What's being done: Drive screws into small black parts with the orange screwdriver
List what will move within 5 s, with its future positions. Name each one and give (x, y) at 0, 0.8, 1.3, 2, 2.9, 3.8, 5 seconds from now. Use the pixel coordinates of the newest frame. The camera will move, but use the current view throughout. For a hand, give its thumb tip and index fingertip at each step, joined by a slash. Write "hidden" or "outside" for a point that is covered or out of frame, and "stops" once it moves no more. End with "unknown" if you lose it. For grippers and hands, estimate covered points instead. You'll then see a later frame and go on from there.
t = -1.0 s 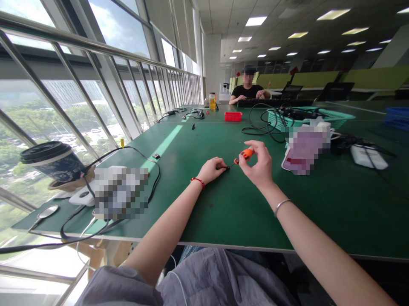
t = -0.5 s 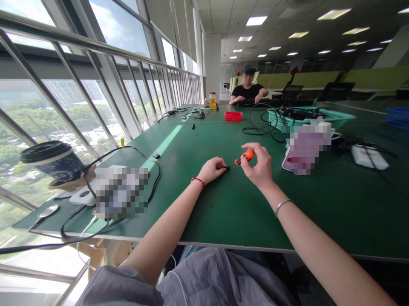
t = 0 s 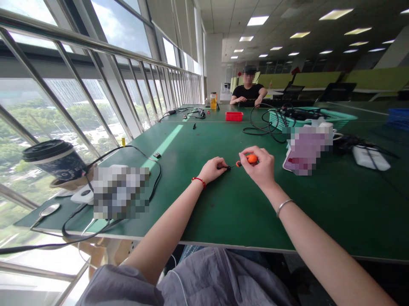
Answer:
right hand: (240, 155)/(242, 156) (240, 155)/(242, 154) (241, 156)/(242, 149) (240, 156)/(241, 152) (240, 156)/(242, 146) (241, 155)/(242, 153) (240, 156)/(242, 153)

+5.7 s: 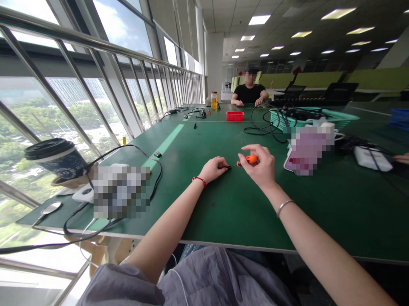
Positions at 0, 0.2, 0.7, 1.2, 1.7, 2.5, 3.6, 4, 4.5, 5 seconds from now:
orange screwdriver: (247, 161) (245, 156) (246, 157) (251, 162) (259, 156) (237, 166) (237, 166) (237, 166) (238, 164) (252, 152)
small black part: (228, 168) (228, 168) (228, 168) (223, 166) (218, 164) (229, 168) stops
left hand: (226, 169)/(227, 170) (226, 169)/(227, 169) (226, 170)/(227, 170) (221, 167)/(222, 168) (217, 165)/(218, 165) (226, 169)/(228, 169) stops
right hand: (240, 156)/(242, 151) (240, 156)/(243, 149) (241, 157)/(243, 149) (242, 156)/(241, 163) (253, 152)/(252, 160) (233, 171)/(231, 168) (233, 171)/(231, 169) (233, 171)/(230, 169) (237, 170)/(233, 165) (248, 149)/(254, 153)

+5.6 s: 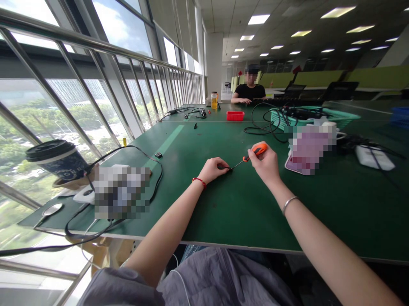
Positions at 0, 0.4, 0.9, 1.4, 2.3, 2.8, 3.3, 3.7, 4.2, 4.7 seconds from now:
orange screwdriver: (253, 153) (253, 154) (253, 154) (252, 154) (252, 152) (252, 153) (259, 155) (242, 163) (242, 165) (259, 157)
right hand: (248, 151)/(254, 154) (248, 151)/(253, 154) (248, 151)/(253, 154) (248, 151)/(253, 155) (248, 154)/(254, 146) (247, 155)/(251, 147) (250, 148)/(248, 154) (235, 168)/(234, 165) (237, 168)/(234, 166) (252, 158)/(250, 158)

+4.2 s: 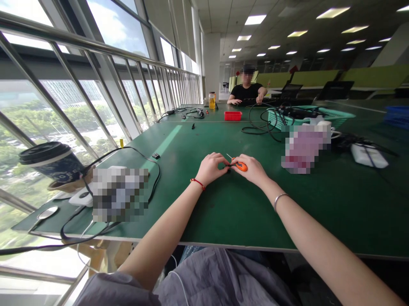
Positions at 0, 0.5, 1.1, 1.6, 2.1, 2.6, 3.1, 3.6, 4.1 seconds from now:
orange screwdriver: (239, 165) (256, 157) (253, 159) stops
small black part: (229, 165) (227, 171) (218, 164) (175, 155) (175, 159) stops
left hand: (228, 168)/(228, 167) (226, 173)/(225, 172) (218, 166)/(218, 166) (177, 158)/(176, 158) stops
right hand: (234, 168)/(231, 166) (249, 158)/(247, 158) (246, 161)/(244, 160) stops

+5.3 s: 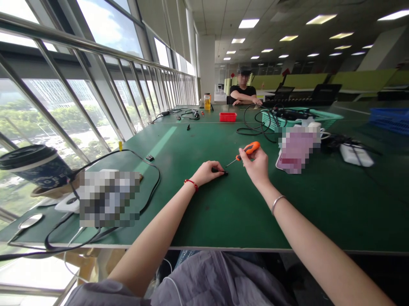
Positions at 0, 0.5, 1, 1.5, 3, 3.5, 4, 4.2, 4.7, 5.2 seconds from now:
orange screwdriver: (245, 153) (244, 153) (238, 156) (237, 157) (235, 160) (235, 161) (238, 163) (237, 157) (238, 164) (244, 161)
right hand: (239, 150)/(245, 154) (239, 150)/(245, 152) (232, 155)/(239, 155) (229, 158)/(237, 158) (228, 161)/(231, 153) (227, 161)/(229, 154) (228, 159)/(231, 153) (228, 160)/(236, 145) (228, 160)/(230, 161) (237, 158)/(239, 165)

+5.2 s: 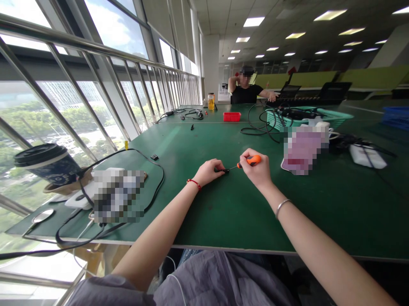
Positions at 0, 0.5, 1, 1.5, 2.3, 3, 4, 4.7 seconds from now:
orange screwdriver: (248, 162) (246, 159) (244, 156) (242, 155) (247, 161) (243, 156) (243, 156) (245, 163)
right hand: (241, 158)/(243, 165) (240, 159)/(243, 155) (237, 157)/(242, 148) (238, 158)/(242, 147) (238, 154)/(242, 152) (237, 158)/(244, 142) (237, 158)/(243, 143) (236, 157)/(242, 149)

